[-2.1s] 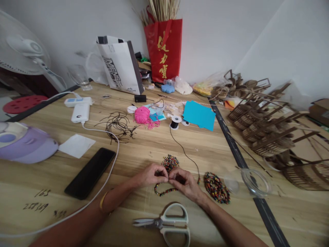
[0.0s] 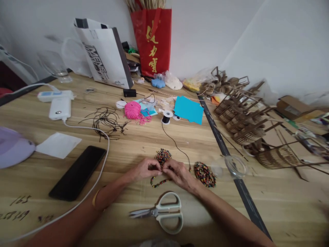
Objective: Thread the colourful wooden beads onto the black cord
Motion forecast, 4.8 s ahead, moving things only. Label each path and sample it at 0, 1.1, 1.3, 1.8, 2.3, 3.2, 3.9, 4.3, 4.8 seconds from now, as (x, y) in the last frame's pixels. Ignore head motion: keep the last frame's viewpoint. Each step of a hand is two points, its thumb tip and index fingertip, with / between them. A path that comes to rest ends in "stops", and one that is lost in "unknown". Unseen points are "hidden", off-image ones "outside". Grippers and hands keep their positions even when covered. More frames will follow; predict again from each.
black cord strung with colourful beads: (160, 183) (163, 181) (162, 182) (161, 180) (159, 175) (150, 183) (150, 184) (152, 183) (153, 181)
left hand: (162, 174)/(160, 175) (160, 165)/(156, 165) (160, 165)/(156, 165) (158, 164)/(155, 163) (164, 173)/(161, 173) (164, 169)/(160, 171) (161, 176)/(160, 177) (160, 173)/(159, 176) (154, 169)/(156, 171)
right hand: (164, 170)/(163, 173) (186, 168)/(187, 171) (183, 172)/(183, 173) (180, 175)/(184, 174) (165, 166)/(168, 171) (161, 171)/(158, 168) (165, 173)/(161, 175) (166, 173)/(164, 175) (166, 171)/(166, 174)

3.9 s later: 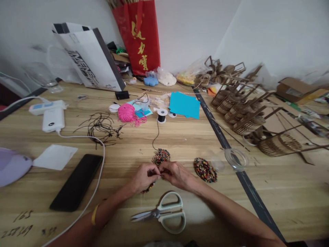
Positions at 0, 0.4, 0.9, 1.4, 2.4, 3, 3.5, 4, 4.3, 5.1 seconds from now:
black cord strung with colourful beads: (150, 187) (151, 185) (152, 183) (153, 184) (153, 183) (159, 180) (156, 187) (158, 186) stops
left hand: (160, 177)/(159, 178) (159, 174)/(158, 177) (153, 171)/(155, 172) (155, 171)/(156, 172) (155, 177)/(158, 175) (158, 182)/(157, 183) (155, 177)/(156, 181) (162, 180)/(160, 181) (163, 178)/(161, 180) (165, 177)/(165, 177)
right hand: (164, 174)/(160, 176) (165, 174)/(163, 175) (165, 172)/(165, 174) (164, 169)/(163, 172) (166, 169)/(167, 172) (169, 170)/(170, 175) (172, 173)/(171, 179) (170, 173)/(169, 178) stops

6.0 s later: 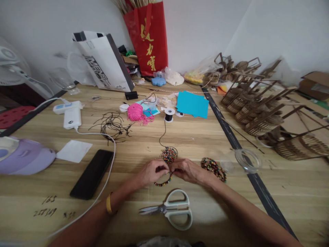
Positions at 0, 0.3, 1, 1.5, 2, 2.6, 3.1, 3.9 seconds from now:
left hand: (167, 171)/(168, 172) (163, 169)/(164, 171) (163, 173)/(165, 174) (163, 173)/(165, 175) (162, 173)/(163, 175) (161, 175)/(162, 176) (159, 175)/(161, 175) (155, 176)/(158, 177)

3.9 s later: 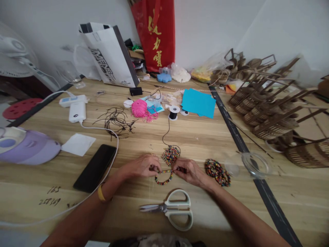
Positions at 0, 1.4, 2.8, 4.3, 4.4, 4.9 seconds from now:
left hand: (157, 174)/(160, 175) (156, 173)/(158, 176) (154, 175)/(157, 181) (157, 178)/(158, 182) (157, 178)/(158, 182) (162, 182)/(161, 183)

